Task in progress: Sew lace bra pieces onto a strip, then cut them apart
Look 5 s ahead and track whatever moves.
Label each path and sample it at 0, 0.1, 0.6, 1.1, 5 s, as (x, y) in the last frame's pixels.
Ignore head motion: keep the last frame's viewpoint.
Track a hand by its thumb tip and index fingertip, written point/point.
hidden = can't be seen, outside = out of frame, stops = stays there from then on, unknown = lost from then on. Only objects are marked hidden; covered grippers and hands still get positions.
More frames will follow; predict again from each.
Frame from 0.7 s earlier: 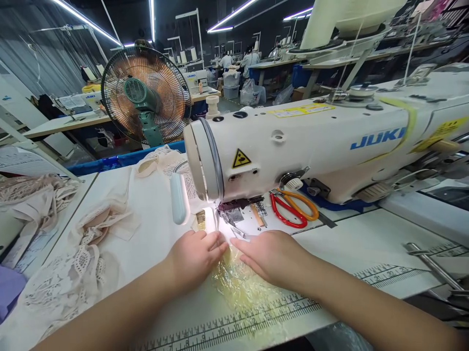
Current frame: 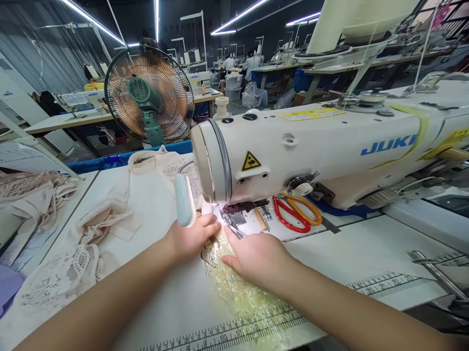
pale pink lace bra piece: (81, 248) (81, 248) (81, 248) (79, 262) hidden
right hand: (226, 257)/(227, 228) (230, 260)/(228, 232) (239, 261)/(232, 247) (240, 258)/(231, 247) unknown

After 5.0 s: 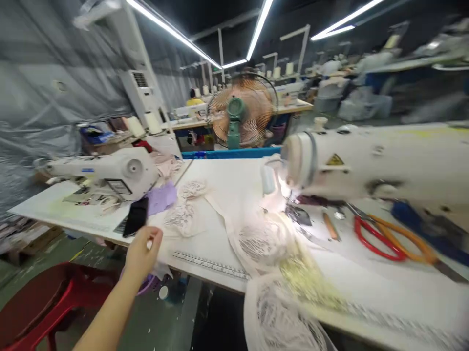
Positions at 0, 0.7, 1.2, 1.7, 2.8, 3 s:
pale pink lace bra piece: hidden (257, 245) (263, 261) (270, 279) (303, 299) (328, 344)

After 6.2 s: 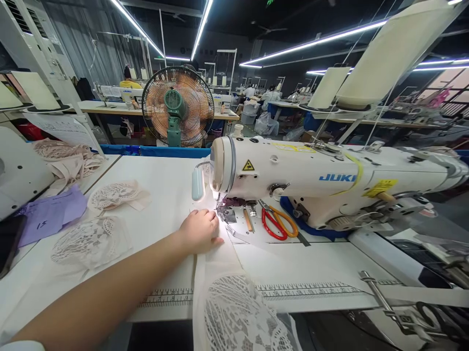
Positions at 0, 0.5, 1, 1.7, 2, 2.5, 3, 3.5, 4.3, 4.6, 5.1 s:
pale pink lace bra piece: (234, 307) (225, 294) (210, 274) (203, 260) (200, 257) (203, 255) (192, 269) (187, 267) (191, 251) (192, 244) (193, 239)
left hand: (222, 240)/(218, 224) (222, 257)/(221, 248) (224, 243)/(220, 244) (222, 240)/(219, 228) (222, 240)/(219, 225) (219, 245)/(215, 219) (202, 256)/(217, 254) (205, 242)/(208, 251) (215, 235)/(222, 237) (211, 225)/(220, 227) (207, 216)/(215, 217)

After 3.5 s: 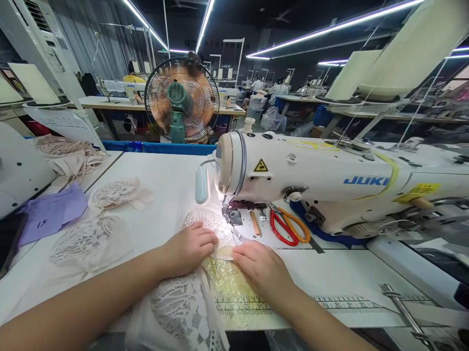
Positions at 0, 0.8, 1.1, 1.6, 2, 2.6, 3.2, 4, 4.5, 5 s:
pale pink lace bra piece: (189, 273) (194, 256) (195, 248) (196, 242) (196, 236) (202, 245) (203, 244) (203, 243) (202, 239) (202, 229)
left hand: (209, 246)/(212, 256) (219, 238)/(227, 240) (215, 228)/(225, 229) (212, 218)/(220, 218) (215, 255)/(214, 254) (203, 228)/(214, 218) (212, 231)/(218, 224) (215, 225)/(217, 222) (209, 221)/(208, 226) (201, 268)/(201, 221)
right hand: (239, 257)/(233, 262) (238, 257)/(225, 243) (237, 257)/(225, 243) (240, 258)/(224, 244) (246, 254)/(233, 243) (225, 252)/(226, 269) (230, 256)/(226, 243) (229, 251)/(226, 238) (235, 258)/(231, 241) (240, 260)/(229, 251)

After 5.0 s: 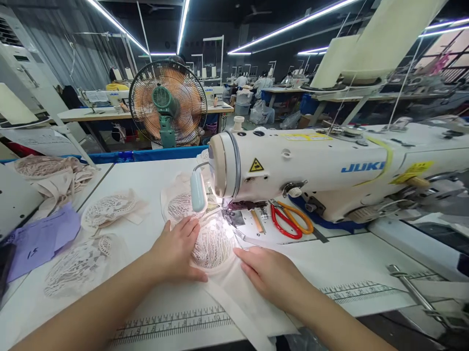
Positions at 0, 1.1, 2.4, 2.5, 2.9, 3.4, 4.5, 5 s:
pale pink lace bra piece: (204, 236) (204, 221) (204, 197) (204, 197) (199, 186) (196, 179) (186, 201) hidden
left hand: (207, 278)/(202, 228) (198, 224)/(200, 197) (232, 263)/(237, 264) (231, 263)/(235, 263) (228, 252)/(235, 247) (222, 233)/(228, 230) (218, 191)/(209, 192) unknown
right hand: (246, 263)/(235, 255) (238, 245)/(231, 229) (258, 266)/(245, 263) (256, 262)/(244, 261) (250, 254)/(234, 243) (245, 254)/(230, 230) (243, 258)/(242, 252) (245, 259)/(242, 254)

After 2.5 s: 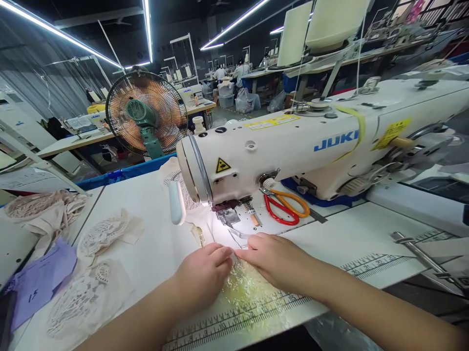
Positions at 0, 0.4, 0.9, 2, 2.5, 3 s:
pale pink lace bra piece: (192, 205) (184, 195) (180, 188) (177, 212) hidden hidden
pale pink lace bra piece: (92, 268) (92, 268) (92, 268) (92, 268) (92, 268) (113, 269)
left hand: (228, 268)/(233, 266) (224, 257)/(231, 249) (216, 238)/(223, 233) (206, 194)/(200, 197) unknown
right hand: (254, 261)/(243, 261) (248, 253)/(232, 244) (243, 254)/(226, 232) (242, 258)/(240, 253) (244, 259)/(240, 254) (243, 256)/(239, 259)

